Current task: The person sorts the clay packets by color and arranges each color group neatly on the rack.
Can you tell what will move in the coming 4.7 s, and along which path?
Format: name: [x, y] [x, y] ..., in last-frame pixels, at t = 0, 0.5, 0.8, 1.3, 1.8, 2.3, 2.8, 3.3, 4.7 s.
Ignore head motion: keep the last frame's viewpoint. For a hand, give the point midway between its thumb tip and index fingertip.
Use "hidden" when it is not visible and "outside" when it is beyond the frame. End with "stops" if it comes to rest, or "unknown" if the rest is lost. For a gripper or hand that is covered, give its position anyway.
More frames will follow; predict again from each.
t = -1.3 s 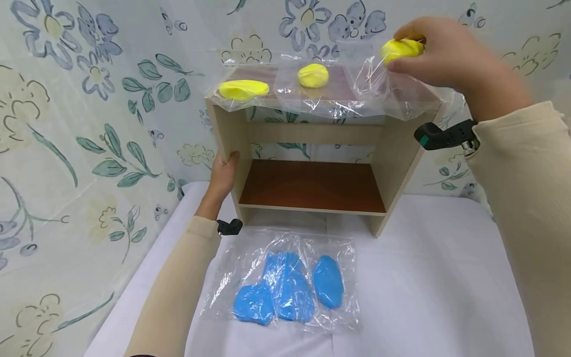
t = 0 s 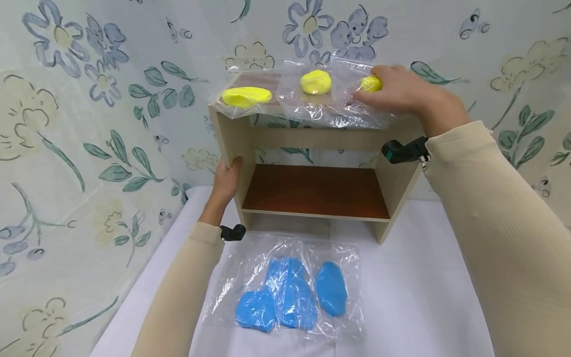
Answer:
oval blue clay packet: [331, 289] [331, 289] [331, 289] [331, 289] [331, 289] [331, 289] [330, 285] [338, 281] [340, 274]
right hand: [369, 78] [397, 94] [349, 213] [328, 255] [332, 267] [352, 268] [359, 270] [357, 272] [350, 269]

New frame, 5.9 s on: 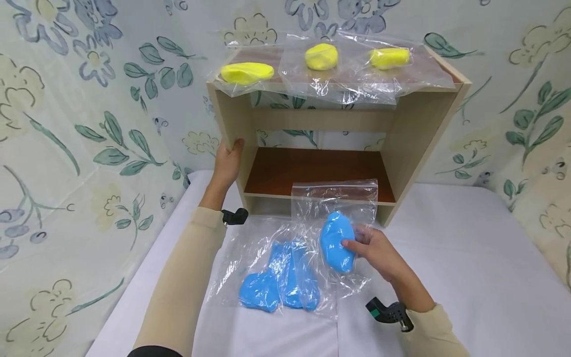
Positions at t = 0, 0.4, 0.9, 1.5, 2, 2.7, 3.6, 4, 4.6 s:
oval blue clay packet: [338, 243] [337, 224] [342, 198] [316, 185] [305, 181] [286, 177] stops
left hand: [243, 132] [244, 132] [244, 134] [246, 141] stops
right hand: [347, 235] [348, 217] [352, 191] [329, 179] [319, 174] [302, 168] [296, 173] [289, 179] [339, 219]

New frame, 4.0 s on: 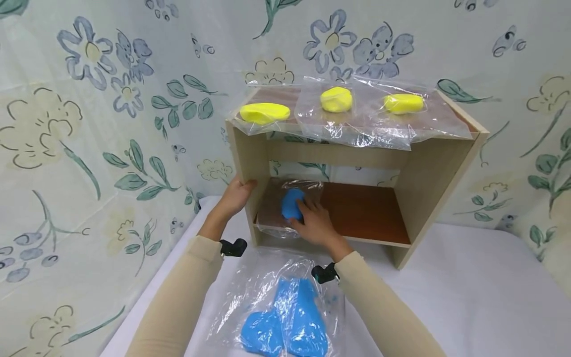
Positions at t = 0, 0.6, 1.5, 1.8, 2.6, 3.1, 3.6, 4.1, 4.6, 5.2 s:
large flat blue clay packet: [300, 316] [300, 316] [300, 316] [300, 316] [311, 313] [317, 315] [324, 307] [349, 305] [366, 314] [368, 301]
right hand: [300, 209] [350, 255] [340, 285] [339, 288] [334, 310] [322, 309] [333, 295] [363, 294] [381, 305] [382, 295]

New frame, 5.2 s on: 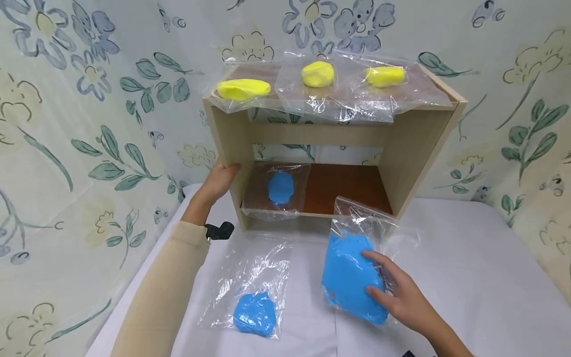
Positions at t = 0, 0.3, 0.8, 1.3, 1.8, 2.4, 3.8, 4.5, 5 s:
large flat blue clay packet: [354, 277] [346, 255] [335, 221] [319, 201] [326, 200] [324, 200] [316, 195] stops
right hand: [367, 270] [362, 244] [348, 209] [333, 187] [340, 185] [338, 187] [331, 180] [293, 266] [284, 281]

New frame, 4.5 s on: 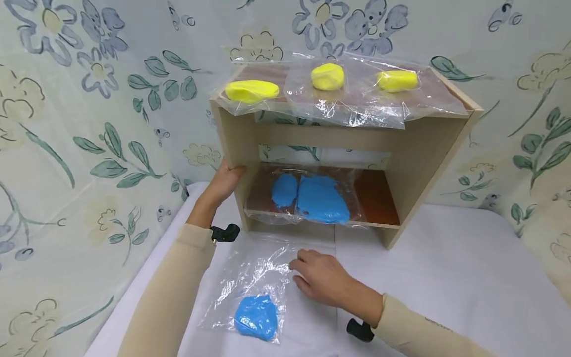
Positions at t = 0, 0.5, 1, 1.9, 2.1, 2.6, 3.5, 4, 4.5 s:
round blue clay packet: [256, 317] [256, 317] [258, 316] [283, 315] [297, 305] [312, 303] [328, 308] [354, 298] [356, 280]
right hand: [297, 270] [287, 285] [293, 275] [309, 277] [318, 266] [312, 294] [327, 298] [352, 292] [357, 272]

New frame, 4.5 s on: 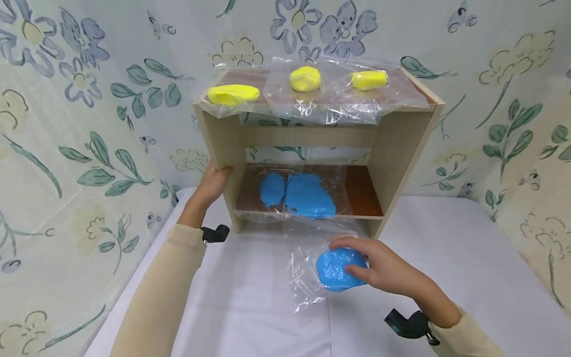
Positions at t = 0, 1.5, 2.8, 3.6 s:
round blue clay packet: [341, 269] [349, 196] [354, 206] [360, 210]
right hand: [341, 261] [354, 182] [352, 196] unknown

